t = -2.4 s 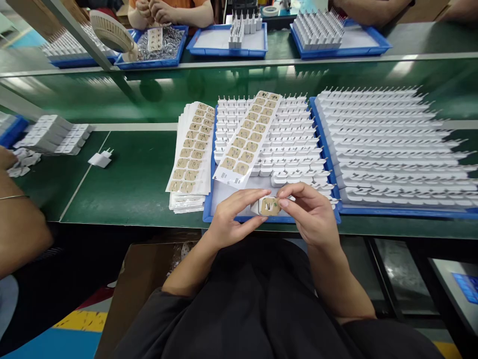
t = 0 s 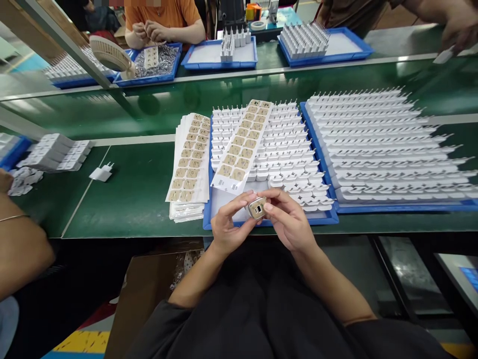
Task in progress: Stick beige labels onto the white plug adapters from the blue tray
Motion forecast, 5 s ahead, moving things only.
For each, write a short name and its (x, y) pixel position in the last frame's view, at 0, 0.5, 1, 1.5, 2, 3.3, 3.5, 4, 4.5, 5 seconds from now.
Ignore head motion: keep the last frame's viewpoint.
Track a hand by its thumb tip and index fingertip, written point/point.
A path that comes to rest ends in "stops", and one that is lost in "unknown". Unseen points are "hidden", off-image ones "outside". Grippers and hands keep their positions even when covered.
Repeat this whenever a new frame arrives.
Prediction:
white plug adapter: (255, 207) (258, 210) (252, 209) (182, 201) (104, 176) stops
beige label: (258, 208) (260, 214) (253, 212) (212, 272) hidden hidden hidden hidden hidden hidden
beige label: hidden hidden hidden hidden hidden (233, 178) (231, 171) (244, 176) (246, 187) (338, 196)
left hand: (259, 218)/(247, 203) (260, 219)/(252, 216) (257, 222)/(241, 207) (192, 204)/(165, 187) (110, 179)/(95, 173) (224, 182)/(215, 160) (223, 182)/(214, 160) (215, 176)/(208, 158) (240, 192)/(245, 190) (297, 218)/(308, 198)
right hand: (264, 204)/(259, 196) (265, 205)/(262, 203) (263, 207)/(257, 200) (215, 260)/(212, 267) unknown

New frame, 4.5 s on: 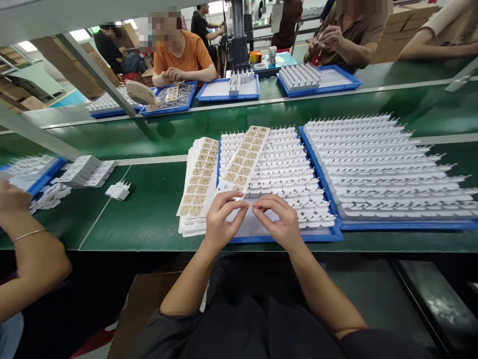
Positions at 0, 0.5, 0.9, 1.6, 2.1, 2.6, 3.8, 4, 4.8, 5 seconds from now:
white plug adapter: hidden (297, 218) (286, 224) (265, 225) (262, 228) (261, 228) (259, 227) (259, 227) (258, 220) (258, 222)
beige label: (250, 202) (335, 211) (320, 220) (273, 248) (270, 231) (268, 230) (264, 227) (264, 228) (260, 223) (256, 229)
left hand: (245, 206)/(249, 205) (301, 234)/(309, 213) (289, 231)/(284, 216) (270, 239)/(266, 216) (265, 239)/(267, 217) (265, 239)/(265, 217) (264, 238)/(265, 216) (264, 238)/(264, 217) (260, 231)/(257, 215) (260, 230)/(257, 218)
right hand: (255, 209)/(254, 205) (346, 215)/(346, 215) (333, 222)/(331, 223) (283, 240)/(284, 245) (276, 224)/(279, 231) (273, 224)/(277, 230) (266, 221)/(274, 228) (265, 220)/(274, 228) (251, 230)/(263, 215) (256, 221)/(263, 216)

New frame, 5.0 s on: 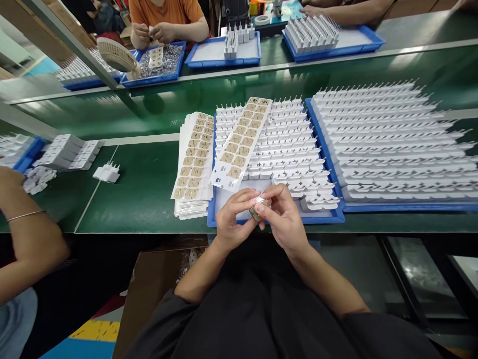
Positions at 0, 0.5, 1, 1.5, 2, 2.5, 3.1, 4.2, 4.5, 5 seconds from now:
white plug adapter: (258, 207) (257, 207) (254, 209) (245, 209) (142, 188) (103, 177) stops
white plug adapter: hidden hidden hidden hidden hidden hidden (295, 192) (216, 185) stops
beige label: (255, 214) (258, 211) (255, 213) (246, 212) (207, 263) hidden hidden hidden hidden hidden
left hand: (259, 214)/(256, 203) (259, 214)/(250, 203) (259, 214)/(252, 209) (253, 216)/(242, 203) (154, 186)/(139, 179) (117, 179)/(104, 183) (167, 172)/(161, 168) (207, 178)/(218, 176) (206, 181)/(218, 177) (221, 191)/(220, 179)
right hand: (256, 206)/(263, 200) (257, 209)/(260, 199) (261, 205)/(259, 202) (251, 203)/(249, 203) (204, 258)/(198, 260) (207, 264)/(197, 262) (297, 189)/(294, 189) (230, 173)/(222, 171) (227, 175)/(225, 178) (246, 164)/(249, 165)

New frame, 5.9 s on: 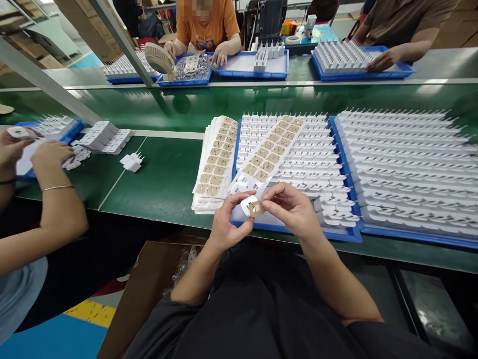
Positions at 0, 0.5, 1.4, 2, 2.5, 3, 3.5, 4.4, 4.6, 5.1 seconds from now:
white plug adapter: (249, 205) (251, 208) (251, 207) (250, 207) (248, 206) (248, 203) (251, 207) (251, 209) (249, 210) (171, 176)
beige label: (255, 208) (255, 208) (256, 207) (254, 207) (251, 207) (249, 204) (252, 212) (251, 213) (250, 212) (211, 265)
left hand: (254, 217)/(249, 197) (257, 218)/(255, 195) (259, 219)/(255, 195) (256, 217)/(255, 195) (256, 214)/(255, 195) (253, 213)/(246, 196) (255, 213)/(249, 203) (255, 217)/(247, 204) (256, 217)/(248, 204) (178, 178)/(165, 173)
right hand: (262, 203)/(267, 202) (262, 202)/(265, 202) (262, 201)/(265, 202) (257, 201)/(262, 202) (257, 201)/(259, 202) (247, 212)/(254, 197) (254, 204)/(257, 201) (252, 202)/(256, 204) (254, 202)/(254, 203) (211, 258)/(209, 263)

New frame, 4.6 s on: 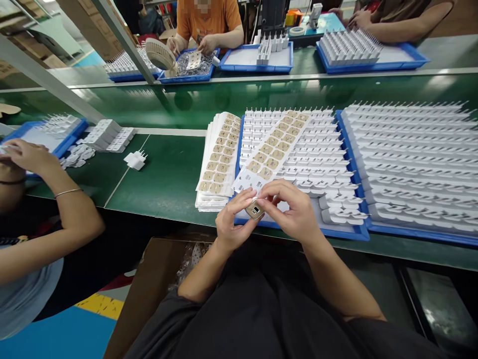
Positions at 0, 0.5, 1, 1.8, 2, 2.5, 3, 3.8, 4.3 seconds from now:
white plug adapter: (254, 207) (173, 174) (135, 164) stops
white plug adapter: hidden hidden hidden (292, 187) (267, 201) (231, 175) (231, 166) (235, 172) (244, 198)
beige label: (255, 209) (215, 263) hidden hidden hidden hidden hidden hidden hidden
beige label: hidden hidden hidden hidden hidden hidden (245, 163) (263, 162) (251, 202)
left hand: (260, 215)/(252, 202) (181, 176)/(168, 171) (145, 163)/(131, 169) (249, 205)/(254, 206) (275, 213)/(273, 189) (237, 178)/(236, 174) (235, 162)/(240, 165) (242, 179)/(236, 161) (256, 203)/(244, 187)
right hand: (259, 200)/(258, 200) (215, 255)/(213, 260) (218, 269)/(207, 265) (307, 190)/(307, 185) (284, 199)/(280, 195) (263, 171)/(253, 169) (248, 165)/(243, 167) (270, 158)/(274, 159) (256, 198)/(261, 197)

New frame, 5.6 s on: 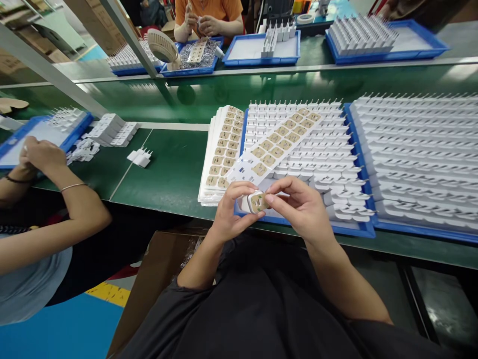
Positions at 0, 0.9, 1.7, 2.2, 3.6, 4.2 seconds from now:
left hand: (263, 214)/(254, 193) (262, 213)/(252, 190) (264, 215)/(252, 191) (263, 212)/(252, 192) (262, 211)/(245, 195) (260, 209)/(253, 204)
right hand: (264, 196)/(269, 197) (265, 195)/(269, 196) (258, 194)/(265, 194) (255, 192)/(262, 195) (249, 209)/(252, 191) (256, 199)/(258, 198)

